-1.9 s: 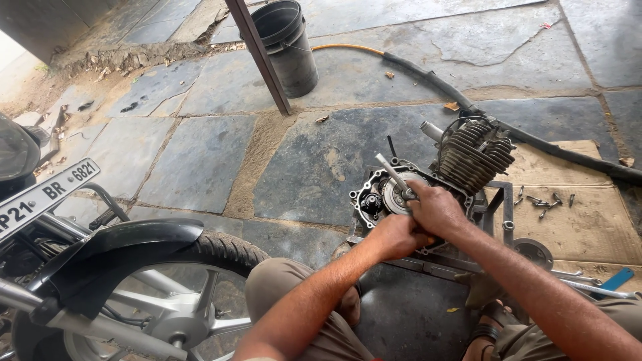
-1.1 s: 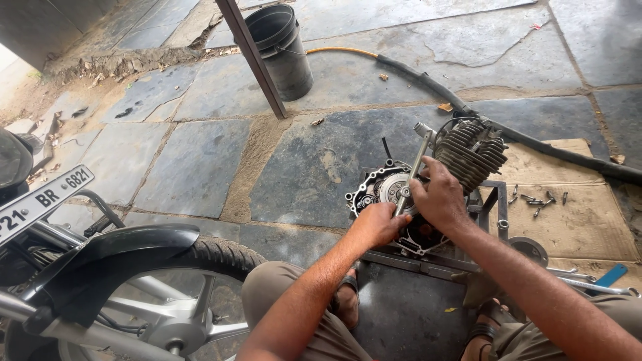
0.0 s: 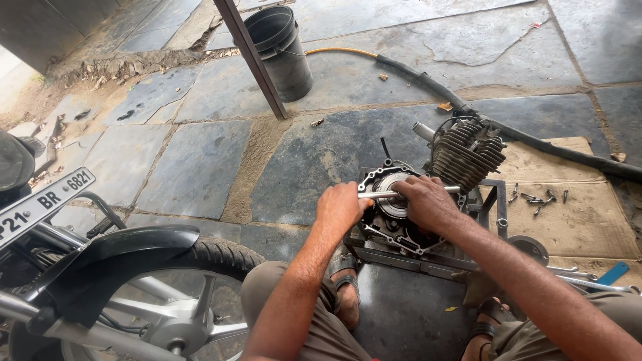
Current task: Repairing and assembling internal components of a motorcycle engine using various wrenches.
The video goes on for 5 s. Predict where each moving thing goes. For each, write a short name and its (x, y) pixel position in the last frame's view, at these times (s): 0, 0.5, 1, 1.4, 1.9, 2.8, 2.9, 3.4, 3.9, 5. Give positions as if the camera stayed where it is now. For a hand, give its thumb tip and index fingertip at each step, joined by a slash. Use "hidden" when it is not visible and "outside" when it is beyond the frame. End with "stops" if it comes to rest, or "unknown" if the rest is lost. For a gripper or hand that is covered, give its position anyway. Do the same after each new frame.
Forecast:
T-handle socket wrench: (403, 194) (410, 191) (408, 191) (414, 182) (399, 190) (400, 206) (401, 207) (474, 163) (558, 206) (581, 199)
left hand: (372, 206)/(353, 198) (380, 205)/(370, 199) (388, 215)/(371, 202) (402, 237)/(376, 220) (392, 222)/(372, 213) (405, 235)/(389, 229) (401, 232)/(388, 225) (384, 205)/(382, 196) (393, 192)/(394, 193) (399, 199)/(389, 192)
right hand: (409, 197)/(394, 190) (403, 202)/(390, 191) (398, 187)/(417, 188) (395, 190)/(419, 200) (402, 195)/(400, 194) (395, 212)/(392, 207) (398, 209)/(394, 206) (462, 174)/(456, 172) (550, 200)/(551, 190) (584, 187)/(571, 183)

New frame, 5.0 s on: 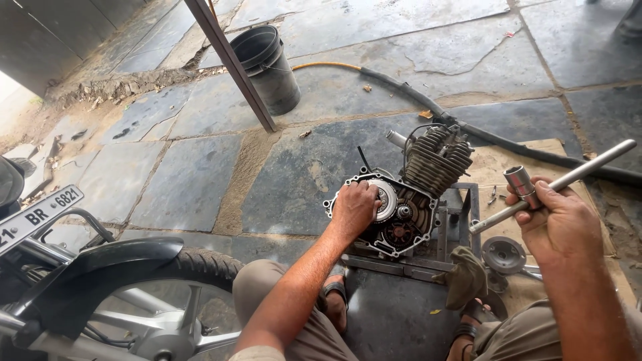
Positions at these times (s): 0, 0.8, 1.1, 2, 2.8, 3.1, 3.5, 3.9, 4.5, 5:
T-handle socket wrench: (543, 193) (528, 190) (529, 190) (519, 190) (518, 190) (518, 192) (520, 192) stops
right hand: (544, 182)/(533, 178) (533, 178)/(520, 177) (531, 179)/(520, 178) (517, 183)/(509, 178) (515, 186)/(509, 179) (515, 188)/(510, 181) (517, 190)/(512, 181) (517, 190)/(513, 181) stops

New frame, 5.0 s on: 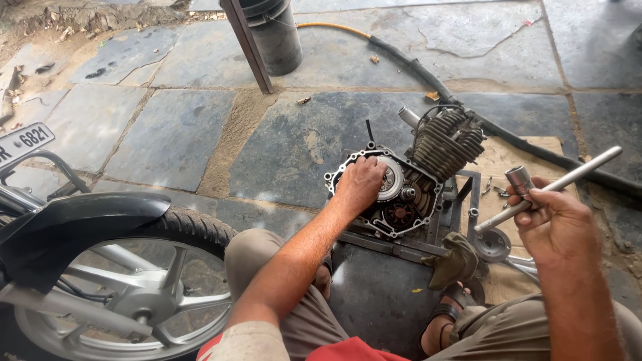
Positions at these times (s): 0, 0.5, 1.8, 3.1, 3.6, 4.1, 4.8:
T-handle socket wrench: (540, 194) (537, 195) (535, 200) (530, 202) (538, 196) (611, 203) (597, 225)
left hand: (378, 179)/(377, 169) (371, 180)/(375, 175) (364, 156)/(367, 144) (372, 154)/(372, 137) (375, 148)/(375, 145) (371, 140)/(373, 140) (438, 243)/(445, 229)
right hand: (535, 193)/(533, 181) (533, 193)/(529, 182) (533, 199)/(531, 183) (526, 204)/(528, 185) (535, 201)/(535, 183) (618, 193)/(616, 179) (618, 197)/(604, 200)

